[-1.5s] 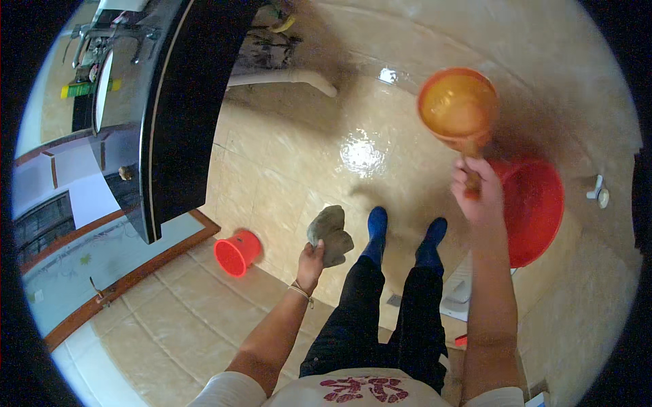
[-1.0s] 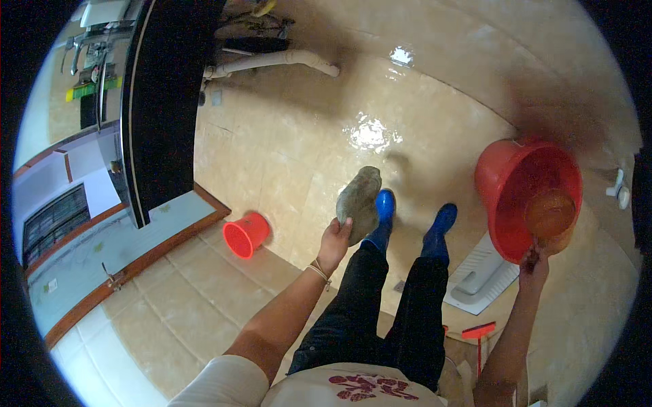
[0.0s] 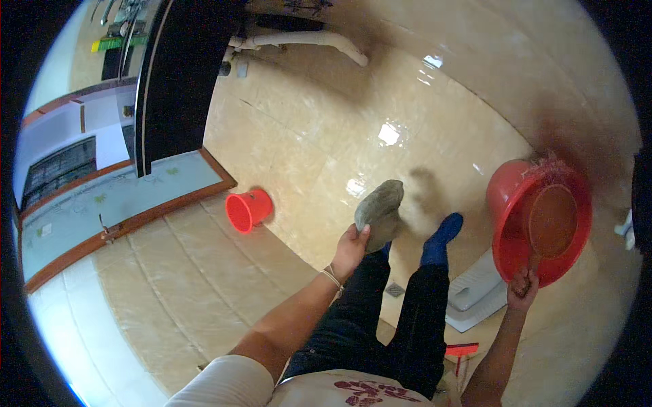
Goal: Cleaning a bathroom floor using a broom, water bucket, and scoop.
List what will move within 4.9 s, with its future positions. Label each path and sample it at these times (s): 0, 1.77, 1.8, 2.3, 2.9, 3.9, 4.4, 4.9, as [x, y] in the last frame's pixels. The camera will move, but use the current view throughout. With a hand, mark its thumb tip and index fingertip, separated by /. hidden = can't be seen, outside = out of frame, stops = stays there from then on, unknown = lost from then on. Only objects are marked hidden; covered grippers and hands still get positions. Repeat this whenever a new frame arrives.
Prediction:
orange water scoop: [551, 224] [527, 139] [544, 160] [539, 240] [546, 217] [341, 52] [307, 122] [240, 93]
grey cleaning rag: [379, 214] [321, 207] [324, 207] [371, 207] [383, 212] [299, 252] [270, 241] [246, 222]
left hand: [368, 227]/[369, 226] [313, 217]/[317, 220] [314, 217]/[318, 221] [359, 222]/[359, 225] [375, 226]/[375, 226] [298, 261]/[305, 261] [273, 254]/[277, 252] [244, 235]/[249, 235]
right hand: [531, 272]/[530, 263] [505, 164]/[510, 167] [516, 184]/[522, 186] [525, 247]/[523, 249] [529, 262]/[527, 258] [364, 61]/[360, 65] [322, 136]/[324, 137] [242, 97]/[242, 98]

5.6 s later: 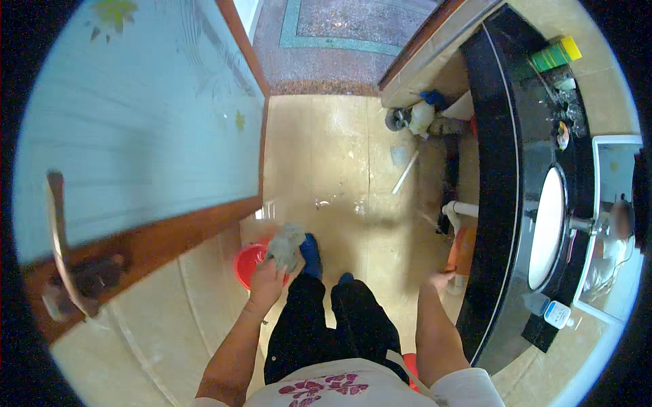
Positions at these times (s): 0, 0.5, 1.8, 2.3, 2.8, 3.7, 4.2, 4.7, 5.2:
orange water scoop: [461, 254] [430, 192] outside outside outside outside outside outside [540, 9]
grey cleaning rag: [285, 246] [299, 143] outside outside outside hidden hidden [505, 4] [517, 8]
red plastic stool: hidden [487, 1] [487, 1] [487, 1] [487, 1] outside outside stops
left hand: [284, 268]/[276, 265] [305, 156]/[297, 160] outside outside outside outside outside outside [531, 7]/[528, 6]
right hand: [439, 266]/[451, 268] [408, 225]/[418, 219] outside [457, 44]/[457, 44] [492, 24]/[491, 28] outside/[503, 0] outside outside outside

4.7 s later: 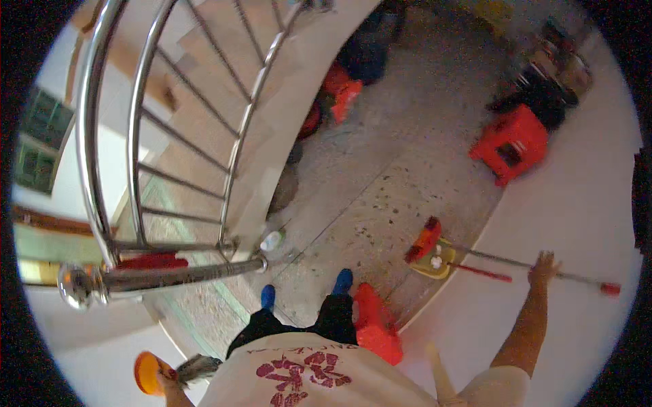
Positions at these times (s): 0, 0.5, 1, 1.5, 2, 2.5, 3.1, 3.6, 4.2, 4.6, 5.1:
orange water scoop: [153, 373] outside [201, 384] [191, 382] [172, 373] [140, 340] [115, 314] [109, 297] [94, 276] [90, 271] [92, 271]
grey cleaning rag: [199, 368] [210, 392] [232, 372] [212, 383] [184, 368] [147, 336] [116, 306] [108, 281] hidden hidden hidden
red broom with metal handle: [504, 260] [474, 252] [371, 277] [209, 318] [146, 281] [117, 256] [101, 247] [95, 261] [91, 291] [95, 291] [97, 298]
left hand: [152, 363]/[157, 364] [178, 403]/[182, 401] [209, 392]/[211, 390] [203, 384]/[207, 382] [179, 374]/[183, 372] [143, 339]/[148, 338] [114, 311]/[118, 311] [105, 290]/[107, 289] [93, 276]/[95, 274] [89, 276]/[91, 274] [87, 274]/[88, 272]
right hand: [532, 269]/[543, 253] [513, 265]/[518, 262] [458, 282]/[464, 261] [251, 328]/[264, 320] [167, 292]/[172, 286] [124, 255]/[128, 249] [101, 232]/[102, 230] [93, 251]/[94, 250] [90, 287]/[92, 288] [91, 284]/[93, 287] [95, 294]/[98, 297]

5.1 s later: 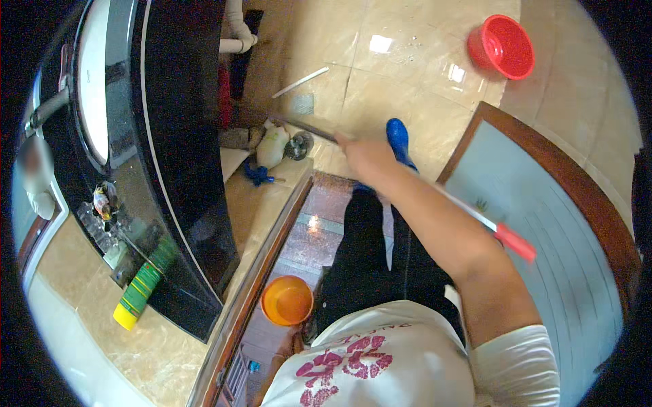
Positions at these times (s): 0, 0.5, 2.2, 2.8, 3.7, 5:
orange water scoop: [287, 301] [291, 299] [304, 293] [298, 301] [303, 296] [320, 291]
grey cleaning rag: hidden [318, 287] [329, 280] [328, 280] [326, 281] hidden
red broom with metal handle: [341, 140] [399, 62] [448, 75] [342, 130] [422, 93] [497, 70]
short white stick: [301, 82] [301, 82] [301, 82] [301, 82] [301, 82] [317, 103]
left hand: [275, 314]/[275, 313] [285, 319]/[285, 318] [315, 319]/[314, 318] [314, 328]/[313, 325] [319, 324]/[319, 322] [332, 319]/[334, 316]
right hand: [356, 150]/[351, 132] [434, 78]/[420, 59] [535, 112]/[516, 84] [375, 144]/[358, 125] [484, 113]/[457, 89] [593, 121]/[571, 82]

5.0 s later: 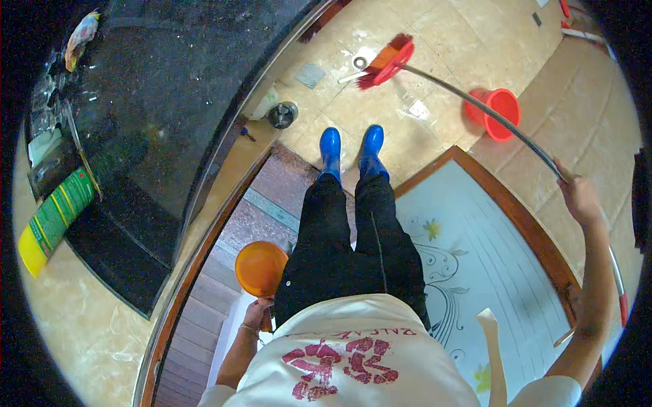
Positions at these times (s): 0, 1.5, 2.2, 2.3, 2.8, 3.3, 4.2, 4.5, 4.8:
orange water scoop: [262, 270] [265, 265] [270, 265] [271, 265] [264, 262] [264, 246] [246, 251] [257, 248] [275, 242]
red broom with metal handle: [514, 130] [451, 93] [516, 95] [512, 111] [487, 120] [537, 165] [477, 147] [444, 126] [458, 82]
short white stick: [352, 76] [282, 70] stops
left hand: [271, 303]/[271, 301] [275, 303]/[273, 301] [282, 299]/[281, 300] [285, 301]/[282, 298] [276, 298]/[275, 294] [271, 280]/[271, 282] [250, 286]/[253, 289] [263, 288]/[263, 290] [282, 282]/[285, 285]
right hand: [565, 186]/[559, 160] [470, 113]/[460, 94] [550, 141]/[546, 120] [555, 158]/[551, 135] [516, 143]/[504, 121] [557, 229]/[562, 207] [479, 213]/[490, 196] [473, 186]/[474, 164] [463, 91]/[450, 75]

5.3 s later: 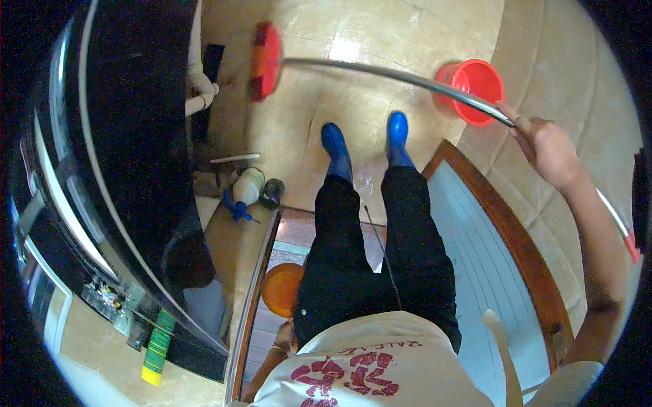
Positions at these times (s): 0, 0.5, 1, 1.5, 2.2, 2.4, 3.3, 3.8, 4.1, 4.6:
orange water scoop: [282, 290] [301, 289] [305, 282] [282, 290] [296, 281] [296, 275] [271, 240] [252, 222] [255, 205] [282, 98]
grey cleaning rag: hidden [322, 255] [312, 259] [303, 263] hidden hidden hidden hidden hidden hidden
red broom with metal handle: [458, 95] [412, 38] [440, 34] [389, 47] [463, 61] [425, 45] [466, 226] [496, 84] [533, 37] [536, 11]
left hand: [298, 320]/[299, 321] [321, 320]/[318, 318] [324, 315]/[324, 313] [299, 321]/[297, 319] [312, 314]/[311, 310] [313, 309]/[312, 303] [288, 276]/[290, 272] [270, 261]/[271, 258] [266, 254]/[267, 252] [297, 152]/[296, 152]
right hand: [520, 137]/[503, 106] [408, 40]/[392, 30] [483, 51]/[469, 34] [396, 52]/[393, 44] [508, 88]/[501, 71] [441, 48]/[428, 35] [472, 299]/[483, 275] [502, 109]/[500, 88] [547, 72]/[541, 59] [552, 46]/[550, 30]

